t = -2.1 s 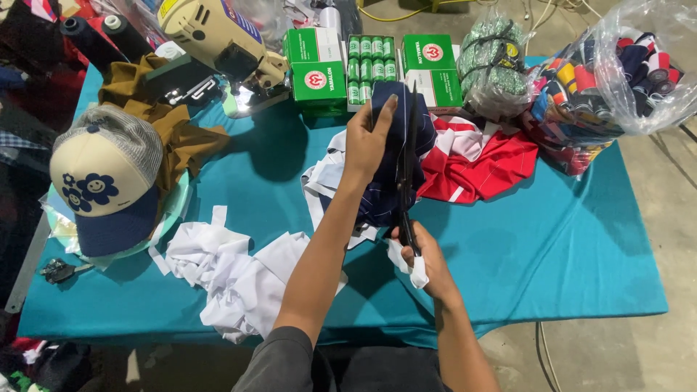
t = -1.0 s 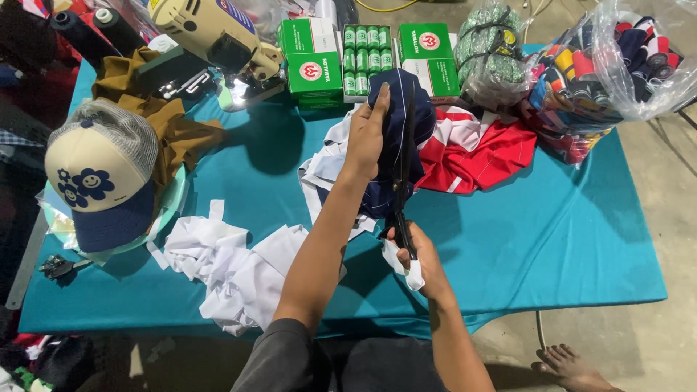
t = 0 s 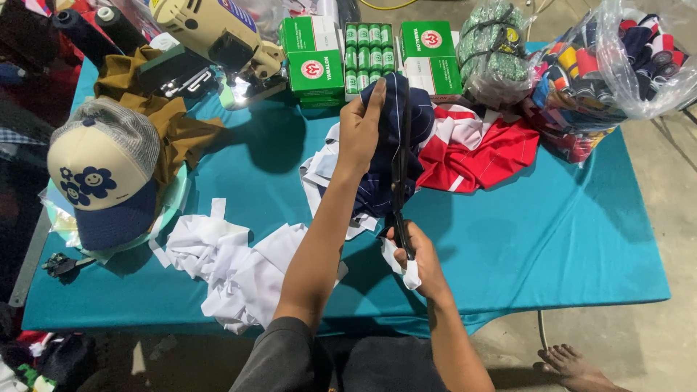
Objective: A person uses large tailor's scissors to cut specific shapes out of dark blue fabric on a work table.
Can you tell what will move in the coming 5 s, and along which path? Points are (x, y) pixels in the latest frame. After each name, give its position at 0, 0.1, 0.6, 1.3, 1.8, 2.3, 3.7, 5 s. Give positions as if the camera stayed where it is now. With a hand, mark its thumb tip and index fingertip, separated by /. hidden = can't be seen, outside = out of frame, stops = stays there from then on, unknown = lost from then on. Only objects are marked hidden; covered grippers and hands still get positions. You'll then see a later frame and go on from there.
large black tailor's scissors: (397, 191) (398, 191) (396, 190) (396, 192) (396, 191) (396, 191) (401, 196) (423, 237)
left hand: (379, 95)/(395, 113) (376, 94)/(391, 113) (374, 94)/(388, 118) (377, 93)/(389, 121) (375, 94)/(389, 118) (376, 92)/(384, 122) (375, 91)/(382, 122) (394, 104)/(365, 136)
right hand: (391, 248)/(386, 235) (391, 249)/(386, 236) (390, 248)/(386, 238) (388, 245)/(388, 238) (384, 245)/(387, 239) (383, 242)/(385, 239) (391, 252)/(393, 244) (446, 305)/(421, 295)

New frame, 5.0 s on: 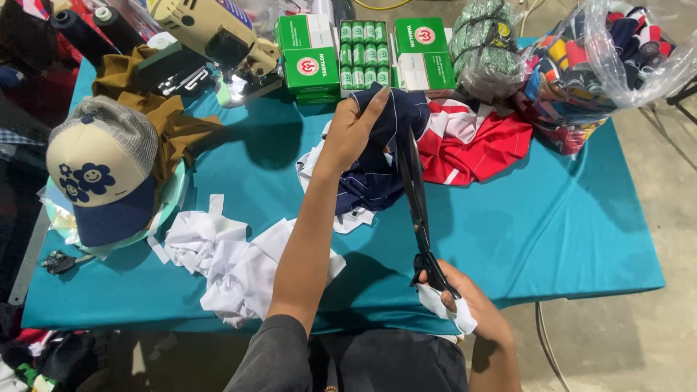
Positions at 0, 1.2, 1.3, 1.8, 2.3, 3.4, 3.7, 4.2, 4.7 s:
large black tailor's scissors: (419, 226) (401, 179) (402, 179) (400, 180) (399, 180) (430, 224) (419, 225) (406, 202) (404, 178)
left hand: (388, 95)/(360, 127) (375, 97)/(393, 97) (373, 96)/(393, 97) (367, 93)/(388, 110) (366, 86)/(380, 111) (348, 78)/(361, 78) (373, 90)/(382, 106) (376, 90)/(375, 113) (377, 93)/(396, 92)
right hand: (442, 291)/(418, 284) (395, 234)/(389, 224) (395, 234)/(391, 225) (393, 228)/(389, 225) (391, 228)/(389, 227) (450, 295)/(423, 280) (441, 293)/(418, 283) (417, 270)/(401, 257) (403, 236)/(392, 221)

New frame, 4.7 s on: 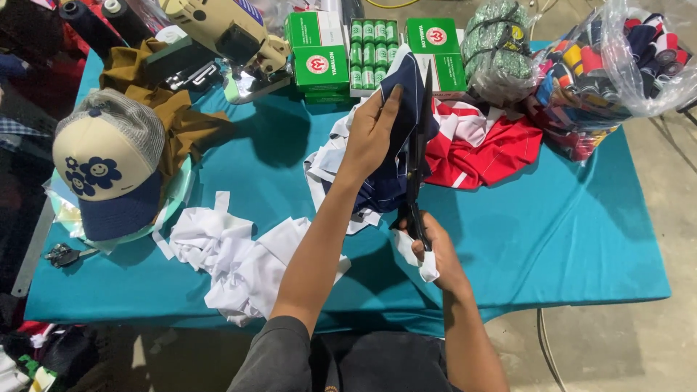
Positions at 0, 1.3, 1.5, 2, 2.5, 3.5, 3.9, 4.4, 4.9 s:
large black tailor's scissors: (414, 181) (416, 175) (416, 174) (413, 209) (435, 223) (420, 203) (418, 182) (418, 176) (419, 175)
left hand: (390, 94)/(410, 94) (389, 88)/(409, 102) (390, 88)/(411, 102) (344, 90)/(355, 87) (372, 79)/(371, 93) (385, 101)/(401, 120) (386, 102)/(404, 119) (383, 102)/(405, 111) (382, 104)/(406, 108)
right hand: (412, 240)/(400, 223) (405, 227)/(405, 226) (406, 226)/(406, 226) (419, 260)/(411, 259) (459, 299)/(433, 276) (430, 274)/(412, 252) (422, 252)/(406, 229) (413, 240)/(406, 223) (411, 233)/(409, 225)

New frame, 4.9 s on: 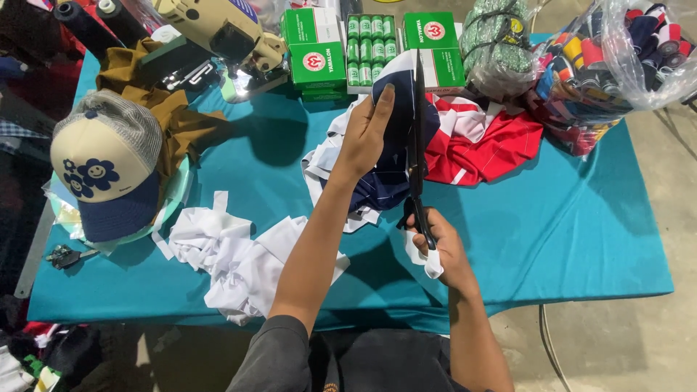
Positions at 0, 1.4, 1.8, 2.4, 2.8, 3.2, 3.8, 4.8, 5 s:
large black tailor's scissors: (416, 173) (422, 166) (421, 165) (425, 162) (424, 161) (431, 161) hidden (449, 138) (449, 138)
dark blue fabric with white lines: (393, 148) (400, 158) (398, 159) (400, 167) (394, 170) (377, 165) stops
dark blue fabric strip with white backing: hidden hidden hidden hidden hidden (351, 108) (416, 123) (457, 94) (459, 95)
left hand: (379, 102)/(403, 105) (398, 107)/(422, 119) (400, 103)/(424, 121) (405, 114)/(425, 132) (405, 107)/(426, 127) (343, 78)/(366, 67) (409, 128)/(435, 107) (273, 87)/(284, 61) (262, 80)/(262, 58)
right hand: (409, 231)/(407, 224) (417, 224)/(409, 219) (414, 224)/(403, 217) (418, 223)/(402, 210) (407, 222)/(400, 210) (441, 202)/(446, 196) (404, 165)/(408, 134) (642, 96)/(626, 79) (655, 102)/(641, 85)

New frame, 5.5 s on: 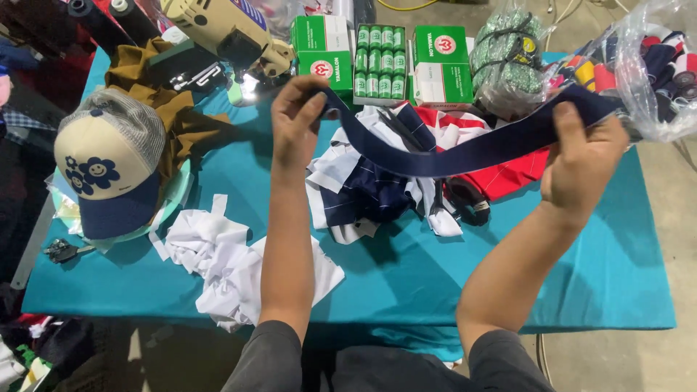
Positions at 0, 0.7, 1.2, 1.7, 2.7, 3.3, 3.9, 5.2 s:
dark blue fabric strip with white backing: (449, 162) (416, 144) (403, 149) (409, 154) (415, 148) (417, 150) (417, 163) (430, 160)
left hand: (322, 97)/(323, 86) (372, 127)/(370, 87) (405, 127)/(405, 135) (412, 128)/(412, 135) (418, 134)/(423, 121) (409, 121)/(417, 112) (421, 139)/(428, 130) (424, 136)/(432, 124)
right hand: (561, 101)/(564, 92) (434, 173)/(429, 156) (415, 146)/(418, 135) (425, 147)/(429, 138) (429, 135)/(432, 127) (441, 128)/(440, 119) (433, 139)/(438, 116) (444, 139)/(443, 128)

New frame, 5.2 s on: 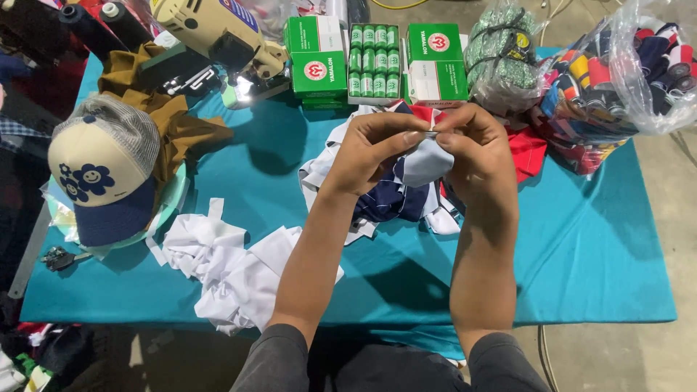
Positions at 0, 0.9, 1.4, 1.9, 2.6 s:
left hand: (417, 135)/(425, 123) (422, 154)/(427, 134) (419, 148)/(420, 134) (424, 142)/(426, 123) (424, 133)/(433, 122)
right hand: (437, 138)/(436, 127) (434, 148)/(430, 138) (431, 143)/(434, 129) (439, 135)/(438, 122) (492, 110)/(452, 103)

